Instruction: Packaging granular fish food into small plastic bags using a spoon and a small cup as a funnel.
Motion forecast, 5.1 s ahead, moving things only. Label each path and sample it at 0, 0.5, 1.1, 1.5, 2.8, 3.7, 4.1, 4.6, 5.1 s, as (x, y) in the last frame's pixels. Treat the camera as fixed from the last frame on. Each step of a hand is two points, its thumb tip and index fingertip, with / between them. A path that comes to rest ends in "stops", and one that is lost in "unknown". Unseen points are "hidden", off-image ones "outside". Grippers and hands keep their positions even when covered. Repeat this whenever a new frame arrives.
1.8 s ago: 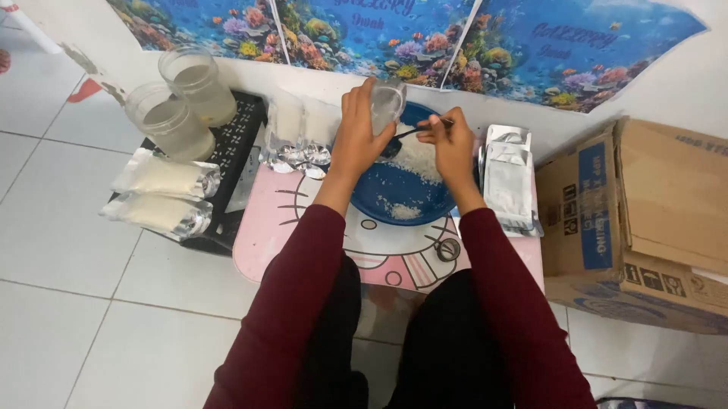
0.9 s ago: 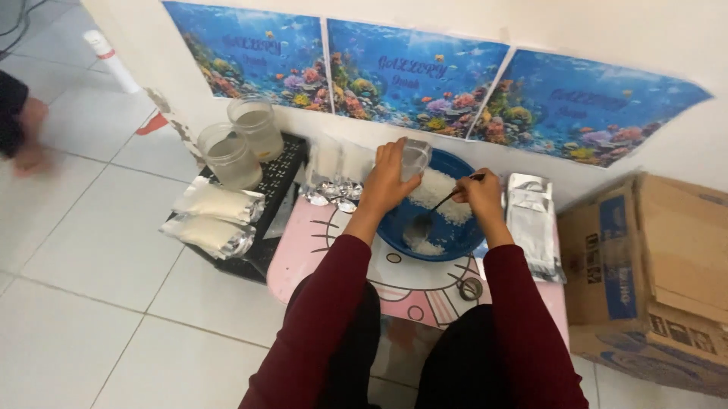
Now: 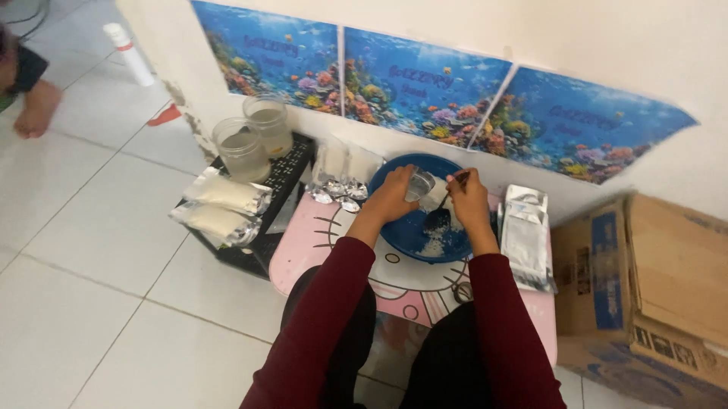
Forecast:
metal spoon: (445, 200) (454, 211) (468, 206) (460, 216) (513, 178) (468, 176) (491, 185) (436, 203) (454, 214)
clear plastic pouch: (417, 186) (418, 185) (432, 199) (423, 191) (435, 186) (409, 183) (409, 176) stops
left hand: (419, 203)/(411, 167) (417, 200)/(414, 166) (429, 214)/(426, 186) (420, 208)/(416, 181) (441, 202)/(429, 170) (420, 195)/(401, 168) (417, 183)/(402, 161) stops
right hand: (450, 176)/(456, 179) (457, 180)/(461, 189) (485, 183)/(482, 188) (484, 185)/(478, 190) (573, 172)/(578, 165) (522, 170)/(524, 169) (542, 183)/(535, 184) (450, 198)/(447, 196) (475, 203)/(481, 200)

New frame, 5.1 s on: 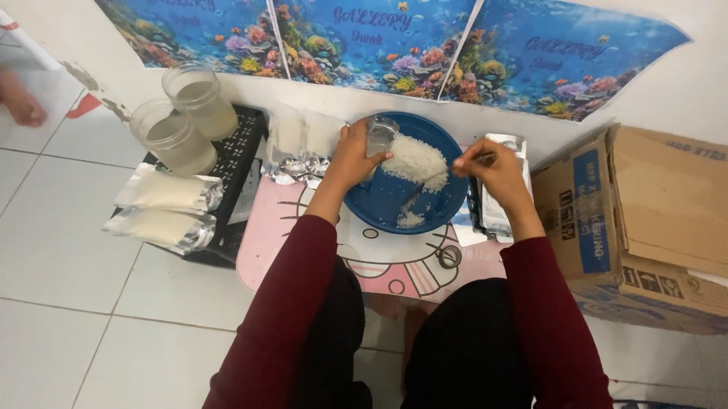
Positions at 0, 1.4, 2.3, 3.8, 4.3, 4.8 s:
metal spoon: (432, 180) (439, 182) (493, 124) (453, 147) (434, 172) (431, 180)
left hand: (391, 154)/(371, 122) (392, 161)/(356, 112) (399, 162)/(377, 120) (392, 151)/(367, 117) (382, 158)/(360, 123) (381, 158)/(359, 124)
right hand: (453, 163)/(459, 159) (470, 154)/(471, 156) (564, 122)/(554, 128) (473, 128)/(469, 133) (429, 157)/(425, 161) (429, 168)/(426, 168)

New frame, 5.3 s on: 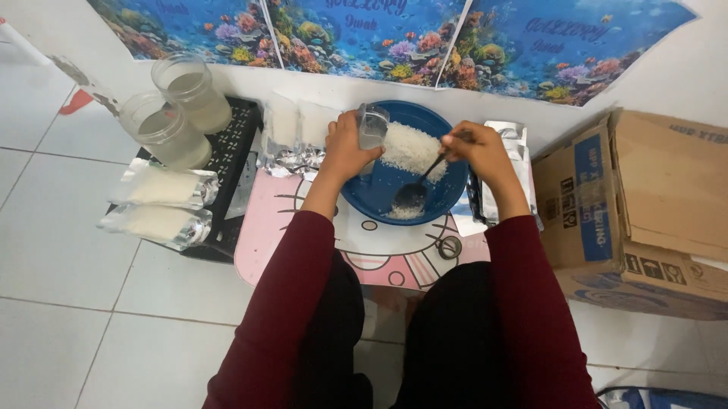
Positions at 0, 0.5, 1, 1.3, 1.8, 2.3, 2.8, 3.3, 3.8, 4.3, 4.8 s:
metal spoon: (430, 169) (451, 175) (484, 127) (483, 110) (439, 119) (429, 124) (470, 118) (467, 125) stops
clear plastic pouch: (372, 132) (372, 133) (383, 134) (393, 132) (397, 132) (396, 132) (389, 130) (372, 124) (372, 124) (372, 124) (367, 134)
left hand: (380, 149)/(359, 114) (381, 151)/(359, 116) (389, 156)/(370, 118) (398, 156)/(375, 118) (402, 156)/(377, 119) (403, 157)/(376, 119) (397, 148)/(374, 103) (389, 138)/(376, 116) (383, 137)/(376, 135) (380, 138)/(373, 134) (369, 123)/(366, 116)
right hand: (442, 137)/(445, 138) (496, 130)/(488, 142) (566, 117)/(546, 124) (566, 106)/(547, 110) (475, 112)/(465, 121) (453, 118)/(445, 127) (520, 106)/(505, 113) (516, 104)/(503, 110) (521, 101)/(508, 111) stops

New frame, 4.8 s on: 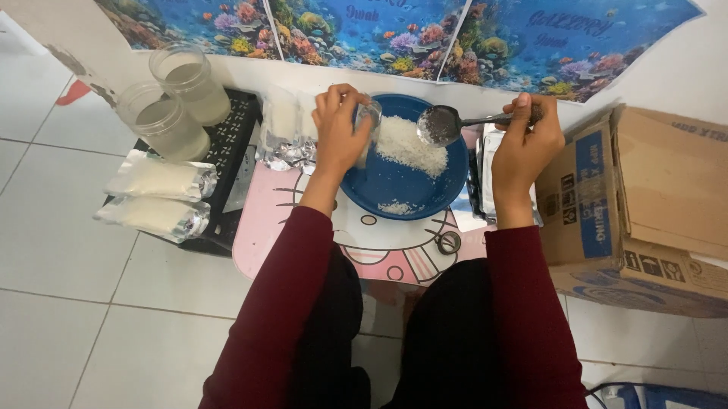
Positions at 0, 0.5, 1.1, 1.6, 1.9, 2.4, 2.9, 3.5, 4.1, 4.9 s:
metal spoon: (473, 120) (472, 122) (473, 121) (473, 121) (474, 122) (473, 121) (469, 124) (420, 139) (423, 143) (407, 141)
left hand: (370, 115)/(368, 107) (368, 110)/(366, 115) (349, 102)/(361, 101) (365, 115)/(372, 117) (368, 120)/(379, 121) (359, 110)/(360, 114) (367, 107)/(361, 114) (382, 153)/(354, 96) (383, 143)/(355, 100) (382, 155)/(354, 100)
right hand: (529, 93)/(516, 104) (528, 93)/(515, 104) (530, 92)/(515, 101) (533, 93)/(516, 101) (534, 93)/(516, 103) (536, 91)/(518, 101) (525, 92)/(509, 103) (416, 126)/(413, 126) (429, 132)/(422, 131) (411, 136)/(405, 132)

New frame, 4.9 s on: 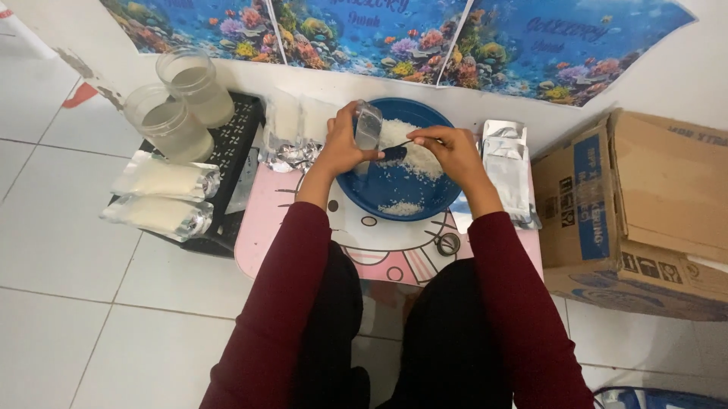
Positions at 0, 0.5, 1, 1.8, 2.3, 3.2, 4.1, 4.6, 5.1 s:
metal spoon: (409, 142) (443, 162) (422, 172) (499, 128) (483, 117) (494, 118) (439, 162) stops
clear plastic pouch: (366, 131) (367, 132) (370, 133) (398, 135) (402, 136) (383, 134) (375, 133) stops
left hand: (385, 156)/(358, 103) (382, 154)/(358, 104) (381, 156)/(363, 108) (402, 160)/(388, 111) (406, 158)/(389, 110) (393, 154)/(368, 109) (392, 146)/(374, 124) (390, 146)/(378, 140) (392, 144)/(378, 137)
right hand: (414, 137)/(407, 133) (455, 132)/(452, 134) (443, 136)/(438, 141) (579, 119)/(567, 123) (552, 100)/(541, 101) (573, 100)/(555, 106) (449, 134)/(445, 138) (447, 139)/(442, 138) (444, 139)/(439, 139)

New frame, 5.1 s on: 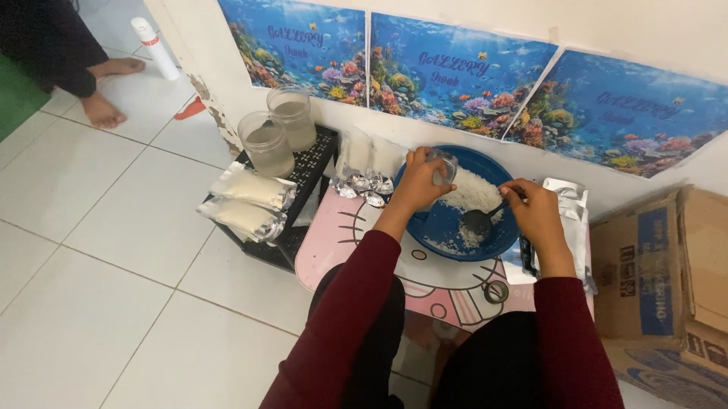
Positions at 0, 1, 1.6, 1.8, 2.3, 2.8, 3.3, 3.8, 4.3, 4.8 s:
metal spoon: (494, 211) (494, 210) (491, 209) (481, 204) (490, 199) (494, 219) (521, 220) (559, 177) (528, 167) (533, 190)
clear plastic pouch: (441, 170) (443, 172) (444, 172) (444, 172) (434, 172) (445, 174) (445, 172) (471, 180) (473, 178) (460, 173)
left hand: (454, 187)/(443, 178) (453, 186)/(443, 182) (453, 185)/(447, 183) (455, 184)/(448, 182) (450, 194)/(423, 140) (456, 194)/(445, 150) (456, 199)/(440, 147) (476, 204)/(465, 156) (479, 201)/(463, 156) (469, 199)/(452, 150)
right hand: (507, 189)/(501, 188) (505, 188)/(500, 188) (499, 192)/(496, 190) (487, 193)/(482, 192) (503, 192)/(498, 192) (519, 199)/(518, 198) (575, 201)/(573, 205) (624, 177)/(630, 177) (557, 168)/(552, 166) (576, 173)/(571, 178)

